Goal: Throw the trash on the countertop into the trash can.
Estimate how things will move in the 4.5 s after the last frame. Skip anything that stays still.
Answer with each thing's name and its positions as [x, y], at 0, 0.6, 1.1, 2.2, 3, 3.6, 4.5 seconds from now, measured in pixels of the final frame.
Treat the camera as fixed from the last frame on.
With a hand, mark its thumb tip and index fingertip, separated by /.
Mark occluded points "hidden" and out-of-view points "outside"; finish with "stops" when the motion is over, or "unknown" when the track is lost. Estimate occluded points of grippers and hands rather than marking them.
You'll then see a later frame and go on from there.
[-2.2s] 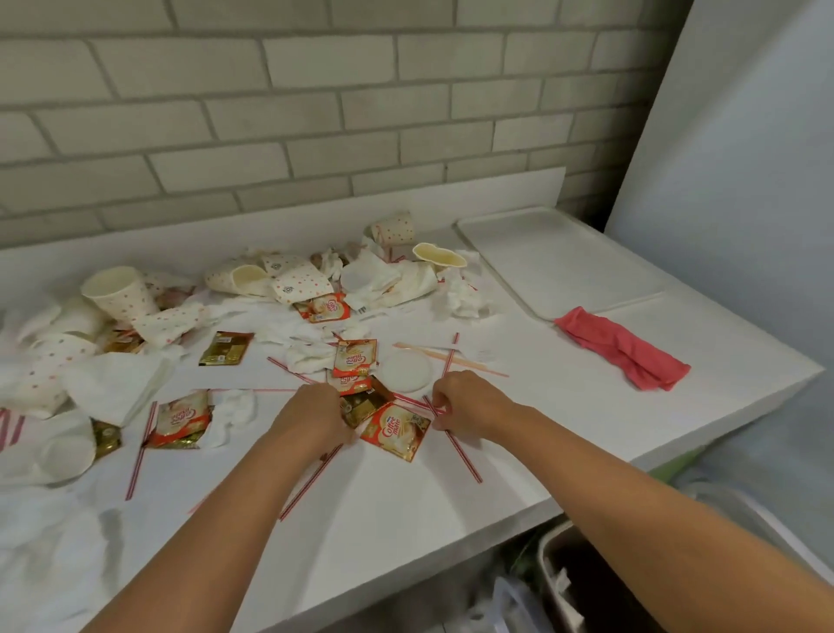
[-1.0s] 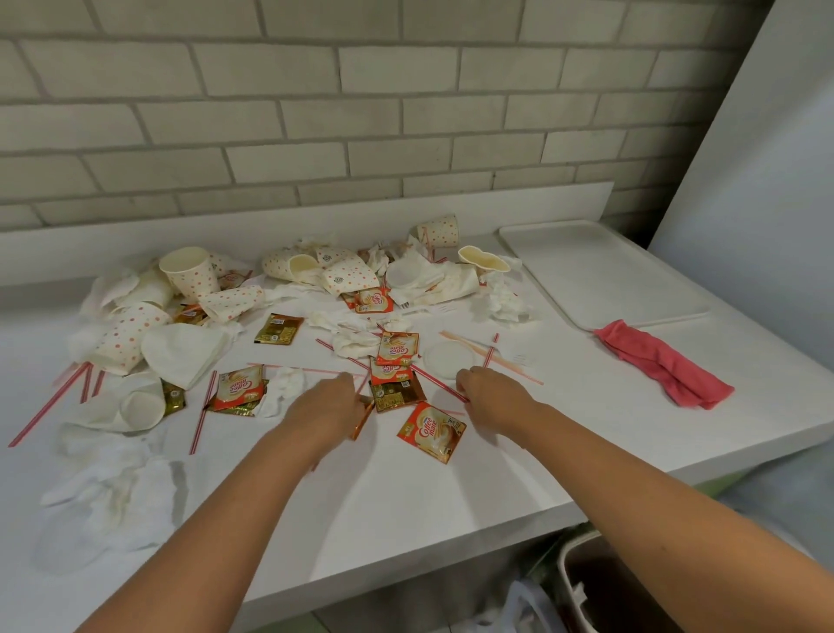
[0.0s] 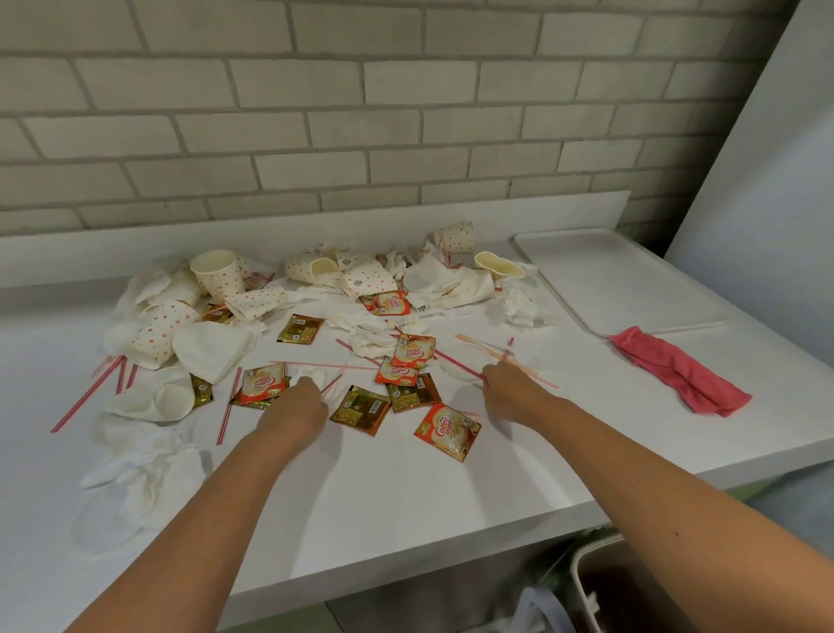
orange creamer packet: [447, 429] [462, 423] [535, 397] hidden hidden hidden hidden
gold foil packet: [361, 409] [372, 421] [481, 392] hidden hidden hidden hidden
red stirrer straws: [467, 369] [458, 380] [522, 357] [726, 610] hidden hidden hidden
red and pink stirrers: [328, 385] [346, 384] [456, 343] [675, 583] hidden hidden hidden
orange creamer packet: [413, 350] [413, 350] [413, 350] [413, 350] [413, 350] [413, 350] [410, 331]
left hand: [314, 396]/[311, 397] [380, 418]/[345, 414] [460, 372]/[449, 384] [646, 607]/[671, 617] [694, 522]/[701, 538] [473, 379]/[468, 384] [411, 328]/[405, 329]
right hand: [489, 382]/[486, 388] [452, 439]/[465, 402] [536, 391]/[535, 387] outside [692, 541]/[690, 555] [524, 418]/[517, 425] [429, 403]/[443, 378]

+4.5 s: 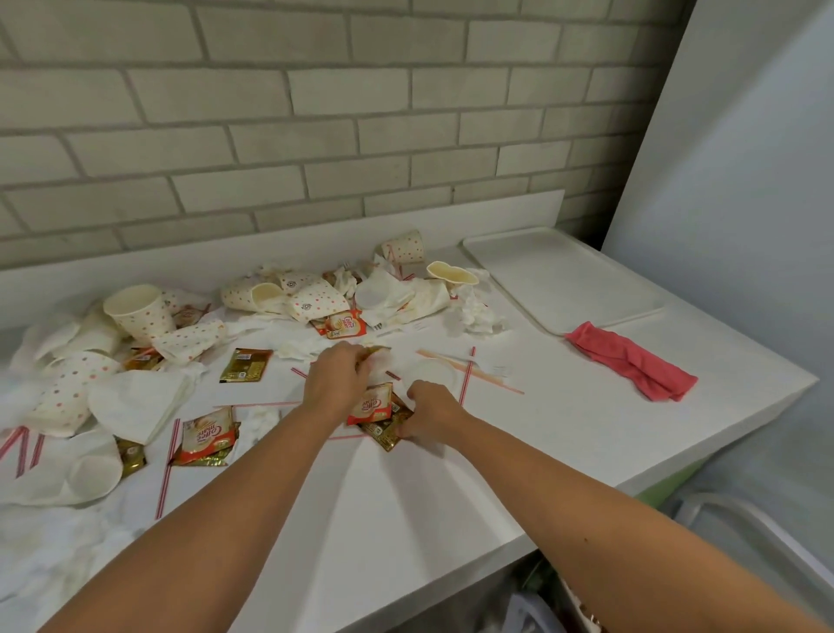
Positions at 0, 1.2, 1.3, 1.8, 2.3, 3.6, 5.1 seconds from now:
gold and orange packets: [382, 418] [376, 393] [391, 381] [620, 424] [749, 581] hidden hidden
orange creamer packet: [369, 354] [290, 315] [306, 309] [547, 351] [681, 534] hidden hidden
long white napkin: [302, 348] [336, 362] [348, 358] [557, 403] [662, 571] [587, 630] [587, 630]
thin pink stirrer: [345, 437] [345, 437] [345, 437] [345, 437] [345, 437] [345, 437] [386, 387]
left hand: [370, 352]/[363, 353] [310, 316]/[318, 319] [325, 310]/[333, 311] [568, 353]/[575, 372] [699, 545]/[690, 547] [465, 394]/[470, 403] [375, 416]/[372, 417]
right hand: [397, 430]/[409, 400] [379, 398]/[373, 379] [393, 384]/[387, 376] [600, 413]/[591, 407] [738, 561]/[733, 550] [528, 386]/[525, 391] [508, 394]/[498, 384]

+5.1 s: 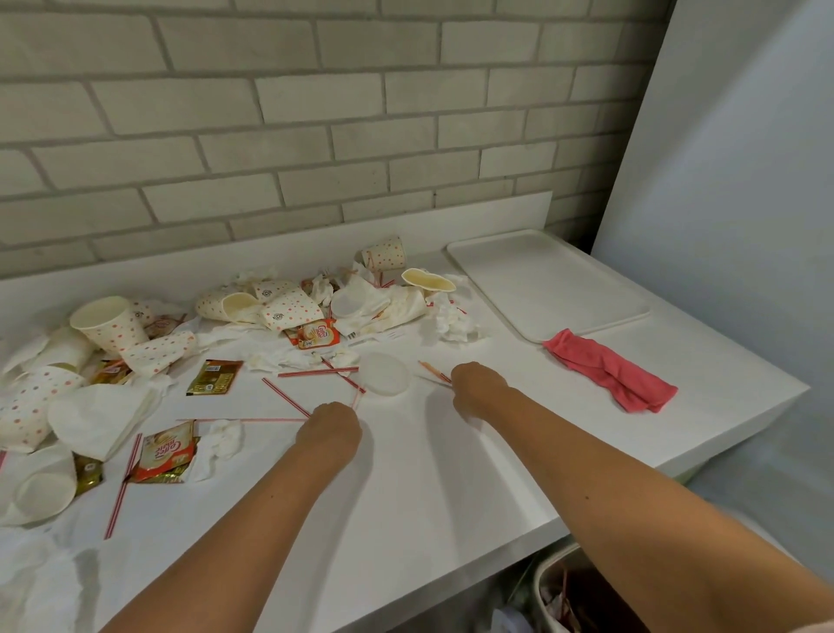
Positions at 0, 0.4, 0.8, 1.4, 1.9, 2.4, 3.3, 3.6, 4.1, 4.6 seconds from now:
bunch of stirrers and plastic spoon: [440, 376] [448, 369] [454, 365] [506, 399] [641, 455] [776, 623] outside outside hidden hidden
clear plastic lid: [384, 373] [384, 373] [384, 373] [393, 368] [576, 433] [664, 605] outside outside hidden hidden
thin pink stirrer: [357, 398] hidden hidden hidden [580, 365] [678, 531] hidden hidden hidden hidden
left hand: [338, 430]/[338, 430] [325, 434]/[317, 408] [327, 386]/[322, 379] [408, 387]/[367, 345] [565, 408]/[563, 409] [652, 574]/[669, 589] [640, 579]/[640, 593] [618, 537]/[622, 547] [428, 451]/[425, 446] [139, 508]/[153, 490]
right hand: [477, 406]/[464, 396] [478, 408]/[469, 374] [483, 404]/[476, 374] [511, 402]/[503, 407] [621, 449]/[610, 455] [750, 615]/[742, 627] [652, 559]/[654, 577] [628, 516]/[641, 524] [453, 444]/[456, 451] [202, 512]/[201, 504]

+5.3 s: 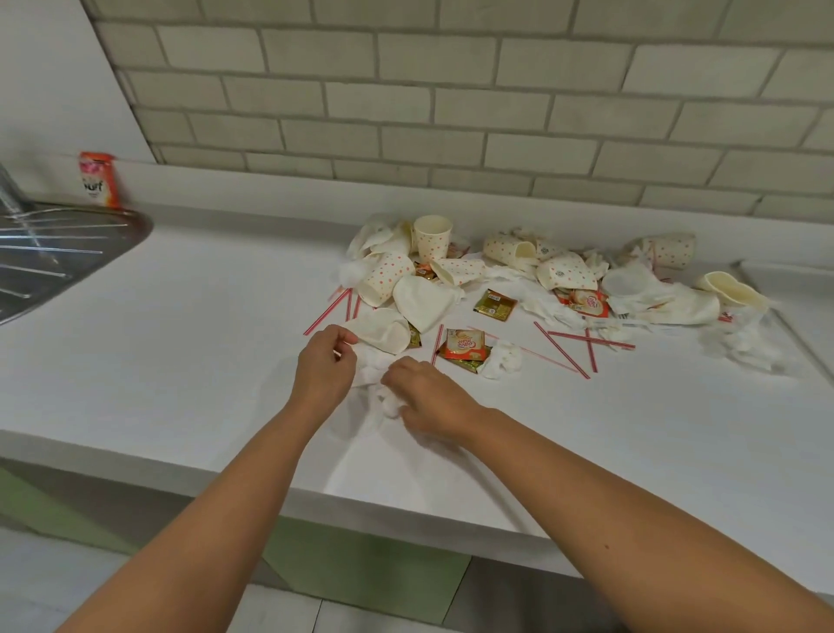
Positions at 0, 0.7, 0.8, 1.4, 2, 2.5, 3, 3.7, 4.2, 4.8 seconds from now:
crumpled white napkin: [388, 398] hidden hidden hidden outside outside outside stops
clear plastic lid: [358, 418] [359, 419] [363, 425] [508, 407] outside hidden hidden hidden hidden hidden
left hand: [341, 344]/[353, 337] [380, 418]/[343, 390] [379, 418]/[344, 394] [509, 368]/[502, 367] outside outside outside [596, 415]/[604, 398] [400, 375]/[396, 349] [393, 340]/[388, 327]
right hand: [403, 404]/[383, 378] [440, 341]/[448, 372] [420, 354]/[449, 373] [537, 366]/[557, 396] outside outside outside [661, 452]/[652, 445] [502, 392]/[495, 383] [480, 361]/[503, 327]

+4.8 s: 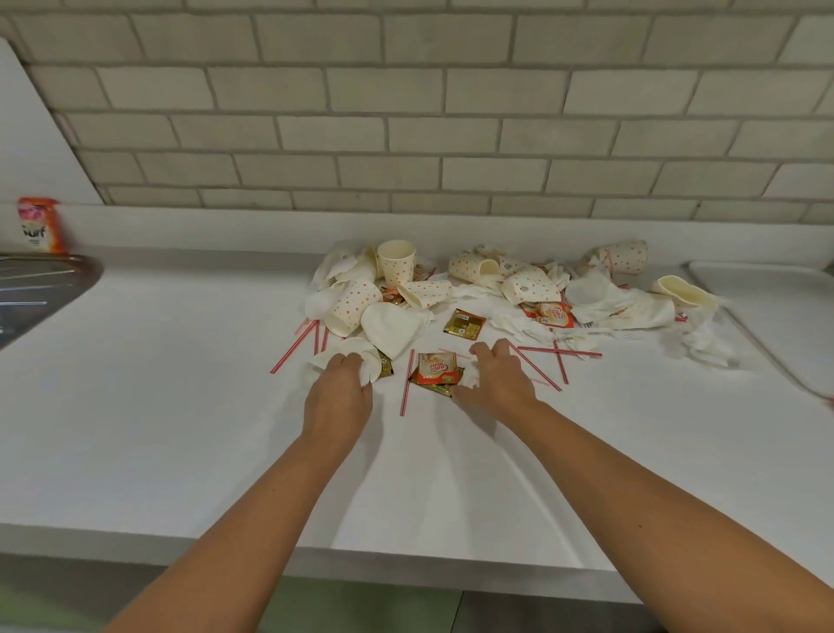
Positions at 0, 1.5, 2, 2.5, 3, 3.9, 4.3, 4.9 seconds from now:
crushed paper cup with napkin: [354, 362] [821, 489] outside outside stops
small crumpled tissue: [469, 375] outside hidden hidden hidden hidden hidden hidden
left hand: [362, 372]/[357, 359] outside outside outside outside [600, 408]/[604, 404] [434, 379]/[429, 369] [372, 361]/[362, 348]
right hand: [452, 384]/[473, 348] outside outside outside outside [662, 448]/[651, 454] [517, 402]/[512, 403] [422, 366]/[456, 357]

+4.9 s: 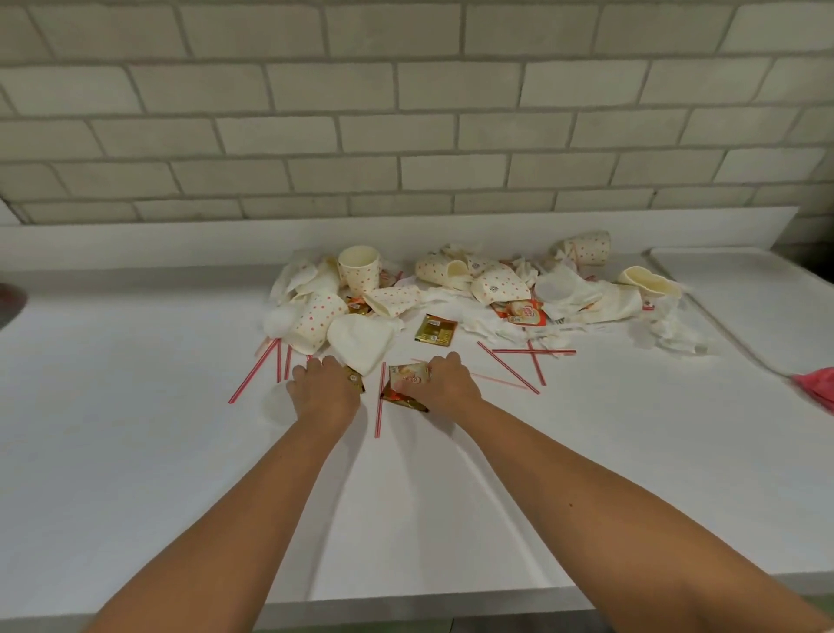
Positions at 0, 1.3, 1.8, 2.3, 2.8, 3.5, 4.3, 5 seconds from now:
gold foil packet: [352, 380] [323, 413] [520, 405] outside hidden hidden hidden hidden
stacked creamer packets: [407, 385] [444, 402] [585, 438] outside outside outside hidden hidden
red stirrer straw: [379, 399] [379, 399] [379, 399] [379, 399] [379, 399] [379, 399] [414, 408] [443, 415]
thin pink stirrer: [493, 380] [493, 380] [493, 380] [493, 380] [493, 380] [493, 380] [493, 380] [437, 351]
left hand: [341, 380]/[329, 367] [329, 409]/[305, 394] [519, 397]/[507, 370] outside outside [628, 430]/[633, 422] [399, 408]/[387, 384] [444, 380]/[430, 372]
right hand: [395, 381]/[431, 367] [442, 424]/[448, 401] [599, 455]/[586, 438] outside outside [744, 504]/[732, 511] [505, 407]/[497, 382] [496, 391]/[486, 385]

